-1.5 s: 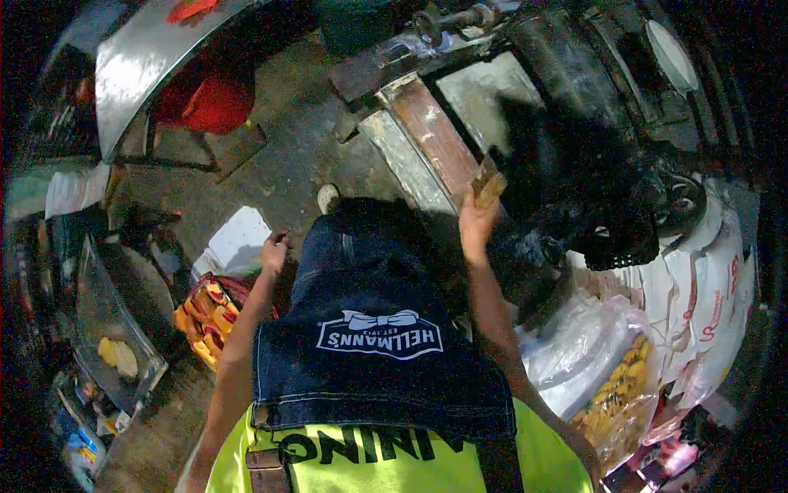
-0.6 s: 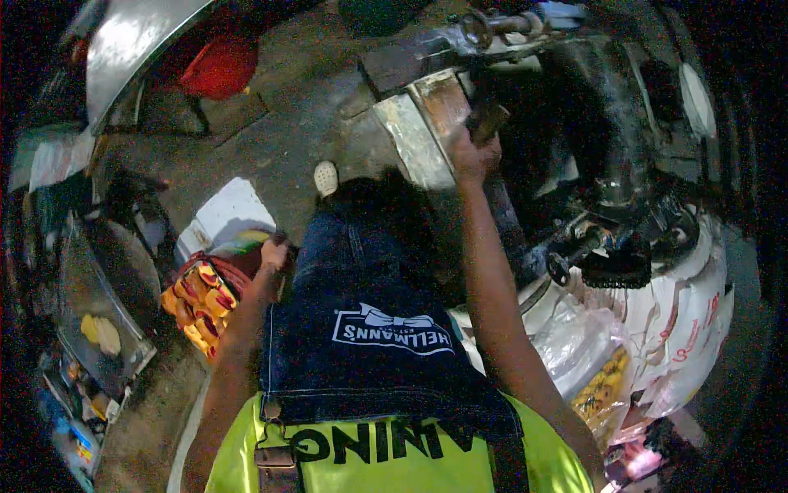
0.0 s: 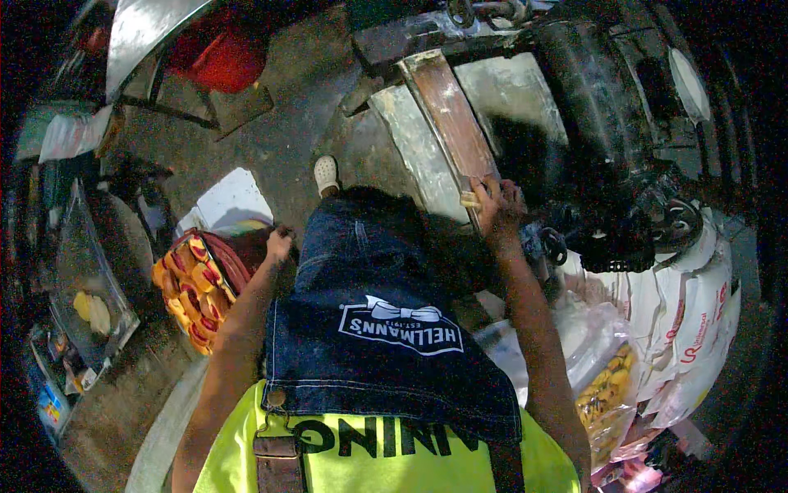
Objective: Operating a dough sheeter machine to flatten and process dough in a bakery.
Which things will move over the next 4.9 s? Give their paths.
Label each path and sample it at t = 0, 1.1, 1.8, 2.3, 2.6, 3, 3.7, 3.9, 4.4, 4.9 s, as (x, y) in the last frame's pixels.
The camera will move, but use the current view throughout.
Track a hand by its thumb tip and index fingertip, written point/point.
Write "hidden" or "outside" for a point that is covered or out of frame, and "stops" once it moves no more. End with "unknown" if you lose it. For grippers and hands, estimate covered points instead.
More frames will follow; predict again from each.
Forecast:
wooden-handled metal dough scraper: (480, 197) (455, 107) (505, 161) (496, 169) (479, 134) (482, 145) (480, 136) (511, 186) (484, 163) (505, 181)
left hand: (290, 234)/(288, 231) (282, 237)/(281, 234) (310, 283)/(313, 282) (297, 264)/(297, 259) (282, 231)/(282, 225) (265, 190)/(265, 187) (252, 206)/(252, 204) (260, 205)/(263, 201) (285, 214)/(284, 210) (269, 257)/(270, 257)
right hand: (480, 199)/(475, 178) (461, 122)/(438, 108) (490, 165)/(505, 157) (475, 175)/(486, 169) (463, 146)/(477, 144) (463, 139)/(475, 137) (461, 139)/(477, 142) (482, 174)/(495, 181) (464, 159)/(493, 154) (483, 178)/(503, 167)

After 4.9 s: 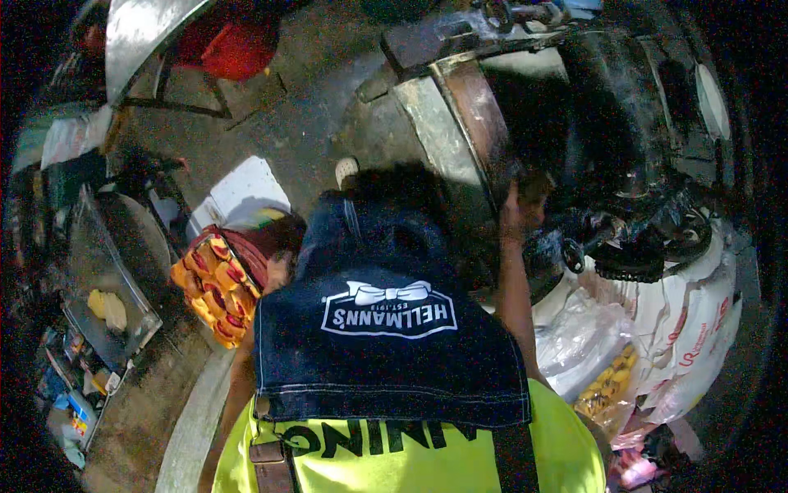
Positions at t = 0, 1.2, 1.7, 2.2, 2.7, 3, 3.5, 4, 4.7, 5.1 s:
wooden-handled metal dough scraper: (529, 184) (495, 115) (504, 98) (506, 95) (492, 104) (510, 142) (491, 171) (472, 132) (485, 120) (483, 240)
left hand: (293, 251)/(294, 250) (303, 270)/(304, 265) (293, 230)/(291, 226) (343, 73)/(342, 66) (431, 17)/(422, 6) (440, 35)/(421, 28) (429, 41)/(414, 32) (425, 46)/(409, 36) (430, 62)/(408, 56) (423, 46)/(400, 40)
right hand: (508, 179)/(528, 169) (476, 123)/(491, 114) (484, 104)/(500, 107) (479, 102)/(499, 117) (471, 104)/(498, 114) (491, 139)/(527, 146) (484, 171)/(496, 171) (482, 121)/(479, 130) (492, 99)/(489, 100) (478, 237)/(494, 242)

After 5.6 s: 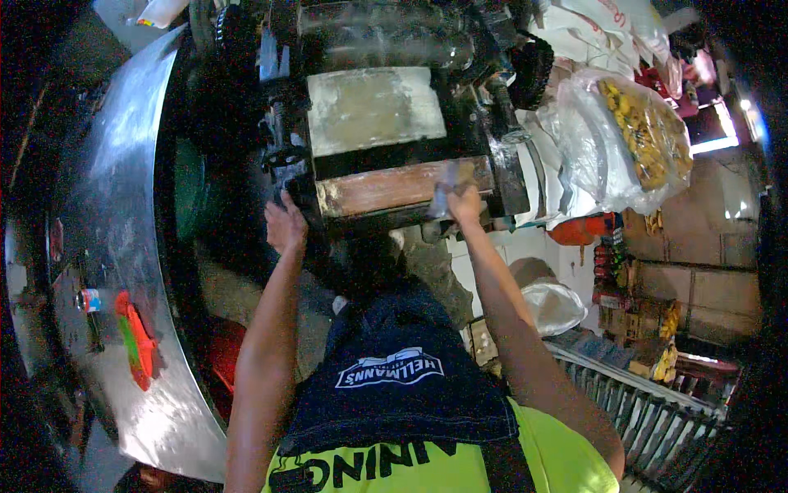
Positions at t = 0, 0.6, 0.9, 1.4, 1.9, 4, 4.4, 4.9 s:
wooden-handled metal dough scraper: (452, 186) (462, 161) (458, 179) (432, 193) (457, 180) (463, 209) (431, 192) (410, 187)
left hand: (286, 195)/(271, 205) (285, 203)/(265, 215) (283, 215)/(266, 226) (287, 203)/(274, 217) (281, 213)/(268, 225) (279, 201)/(269, 210) (293, 199)/(267, 197) (289, 213)/(261, 210)
right hand: (455, 191)/(468, 187) (453, 172)/(460, 153) (446, 177)/(449, 168) (432, 181)/(429, 168) (441, 175)/(446, 178) (464, 217)/(472, 208) (447, 213)/(445, 197) (414, 195)/(418, 186)

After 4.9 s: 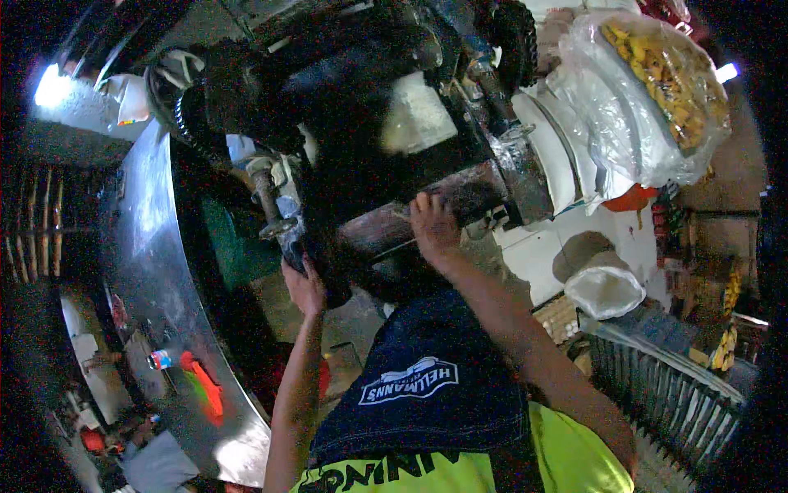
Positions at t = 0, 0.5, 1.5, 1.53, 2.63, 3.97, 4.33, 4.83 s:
wooden-handled metal dough scraper: (416, 207) (467, 177) (475, 171) (476, 168) (480, 173) (477, 190) (427, 206) (394, 166)
left hand: (306, 255)/(283, 255) (305, 261)/(281, 263) (325, 260)/(305, 257) (328, 256)/(306, 254) (343, 253)/(312, 252) (340, 245)/(323, 244) (331, 232)/(314, 233) (330, 192)/(306, 194)
right hand: (421, 215)/(425, 205) (455, 192)/(455, 173) (486, 183)/(484, 178) (481, 184)/(479, 178) (491, 185)/(488, 169) (492, 182)/(483, 179) (434, 193)/(428, 189) (401, 170)/(394, 172)

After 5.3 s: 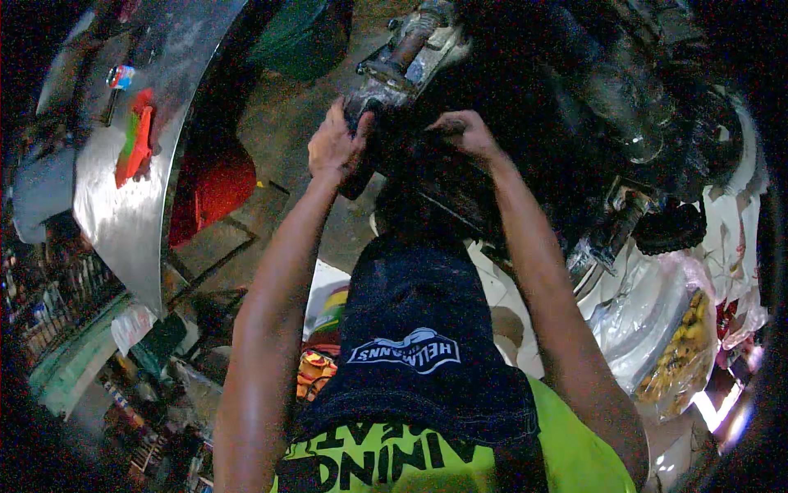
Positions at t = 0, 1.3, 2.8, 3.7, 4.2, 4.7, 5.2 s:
wooden-handled metal dough scraper: (443, 136) (476, 172) (511, 204) (449, 162) (433, 154) (512, 195) (491, 209)
left hand: (371, 116)/(342, 100) (331, 112)/(308, 115) (316, 129)/(297, 130) (338, 121)/(312, 130) (338, 122)/(313, 131) (327, 117)/(301, 116) (298, 124)/(272, 120)
right hand: (453, 145)/(445, 138) (490, 185)/(484, 171) (500, 198)/(499, 187) (454, 160)/(447, 146) (456, 152)/(452, 142) (508, 191)/(510, 179) (490, 195)/(482, 183)

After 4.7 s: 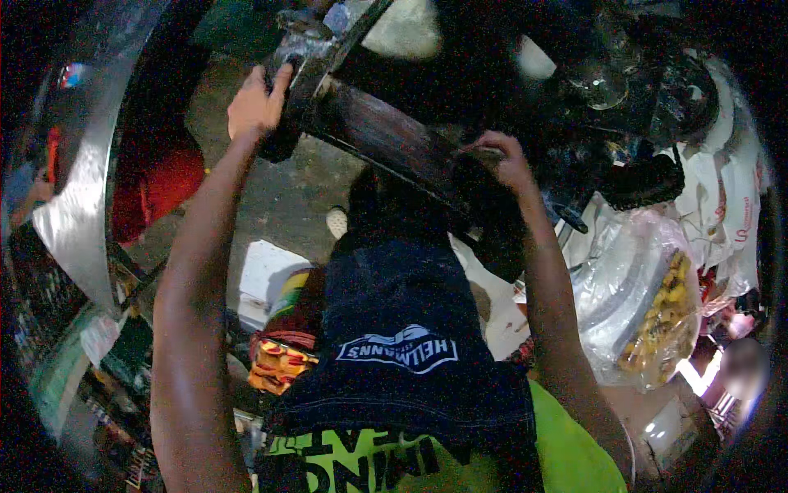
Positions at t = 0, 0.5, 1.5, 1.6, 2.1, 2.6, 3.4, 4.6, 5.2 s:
wooden-handled metal dough scraper: (481, 159) (460, 169) (432, 159) (392, 142) (428, 157) (418, 159) (486, 191) (460, 179) (461, 185)
left hand: (293, 66)/(267, 69) (263, 71)/(237, 72) (266, 80)/(237, 85) (267, 77)/(239, 83) (269, 81)/(240, 86) (275, 79)/(245, 87) (251, 85)/(225, 89) (251, 85)/(228, 97) (246, 85)/(223, 90)
right hand: (478, 155)/(479, 143) (459, 155)/(451, 141) (428, 159)/(423, 140) (398, 149)/(390, 130) (420, 156)/(411, 137) (422, 153)/(410, 139) (478, 181)/(474, 166) (463, 175)/(458, 163) (459, 179)/(455, 160)

